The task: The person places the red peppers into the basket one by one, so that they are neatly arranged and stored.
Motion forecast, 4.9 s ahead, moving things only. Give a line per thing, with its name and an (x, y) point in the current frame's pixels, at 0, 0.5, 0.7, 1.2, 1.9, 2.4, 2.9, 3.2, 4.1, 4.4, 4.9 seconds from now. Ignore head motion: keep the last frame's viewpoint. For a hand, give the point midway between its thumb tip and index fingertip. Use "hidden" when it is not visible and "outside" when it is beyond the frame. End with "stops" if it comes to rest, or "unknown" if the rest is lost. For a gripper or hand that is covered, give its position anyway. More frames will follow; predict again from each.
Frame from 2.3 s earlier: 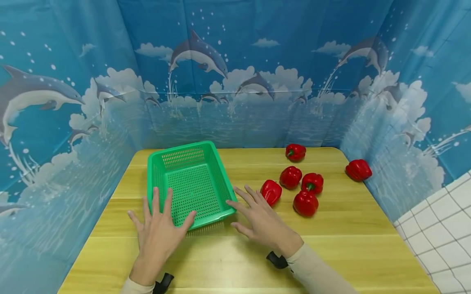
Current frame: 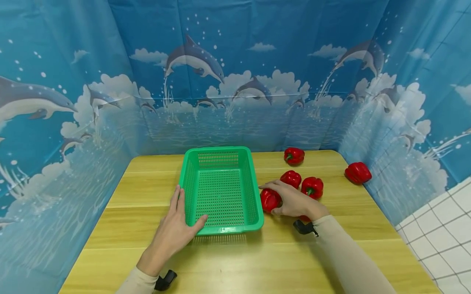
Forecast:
red bell pepper: (271, 199) (272, 194) (272, 189) (269, 174) (244, 166) (223, 167) (212, 167) (209, 170) stops
right hand: (272, 200) (273, 194) (274, 190) (270, 171) (246, 164) (225, 165) (215, 165) (213, 169) (214, 167) (216, 167) (222, 169)

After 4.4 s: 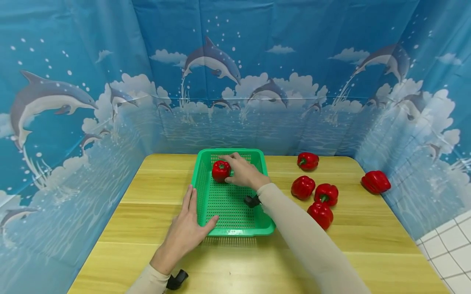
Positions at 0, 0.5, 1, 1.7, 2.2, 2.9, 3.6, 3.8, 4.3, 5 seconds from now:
red bell pepper: (319, 216) (319, 216) (319, 216) (319, 216) (319, 216) (319, 216) (319, 215) (318, 214) (318, 215) (312, 208)
right hand: (229, 169) (235, 171) (241, 175) (263, 180) (283, 184) (317, 205) (318, 214) (317, 214) (317, 216) (313, 208)

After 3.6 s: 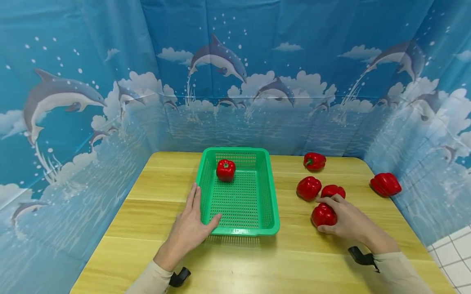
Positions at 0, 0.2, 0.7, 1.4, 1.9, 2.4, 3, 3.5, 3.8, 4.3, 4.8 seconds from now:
red bell pepper: (325, 216) (323, 216) (323, 217) (317, 209) (306, 199) (296, 189) (285, 180) (274, 175) (267, 171) (255, 167) (247, 167)
right hand: (323, 215) (322, 216) (322, 217) (319, 210) (307, 198) (294, 188) (283, 180) (274, 174) (268, 170) (258, 166) (251, 167)

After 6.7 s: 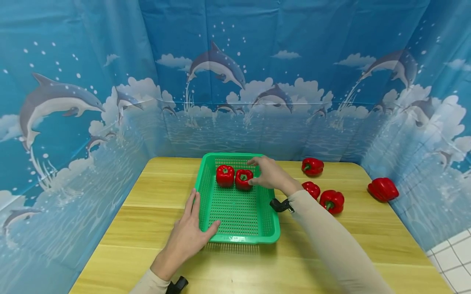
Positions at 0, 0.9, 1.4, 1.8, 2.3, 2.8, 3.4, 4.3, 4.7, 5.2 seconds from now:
red bell pepper: (308, 193) (308, 193) (308, 193) (308, 193) (307, 194) (306, 194) (303, 191) (298, 185) (294, 184) (290, 183)
right hand: (255, 173) (287, 178) (301, 186) (303, 190) (304, 194) (304, 195) (304, 192) (297, 185) (293, 183) (287, 182)

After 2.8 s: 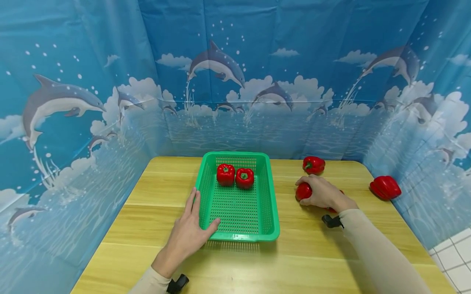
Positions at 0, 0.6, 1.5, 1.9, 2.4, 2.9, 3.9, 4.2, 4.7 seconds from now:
red bell pepper: (305, 192) (303, 189) (298, 184) (294, 182) (289, 181) (285, 179) (265, 173) (257, 172) (246, 175)
right hand: (305, 193) (304, 190) (298, 183) (293, 181) (287, 181) (284, 180) (268, 176) (259, 173) (248, 172)

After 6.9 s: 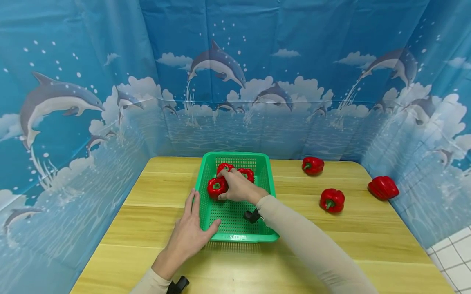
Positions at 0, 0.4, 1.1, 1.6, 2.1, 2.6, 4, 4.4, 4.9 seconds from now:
right hand: (225, 188) (228, 189) (233, 188) (240, 188) (250, 185) (259, 182) (300, 188) (312, 194) (326, 201)

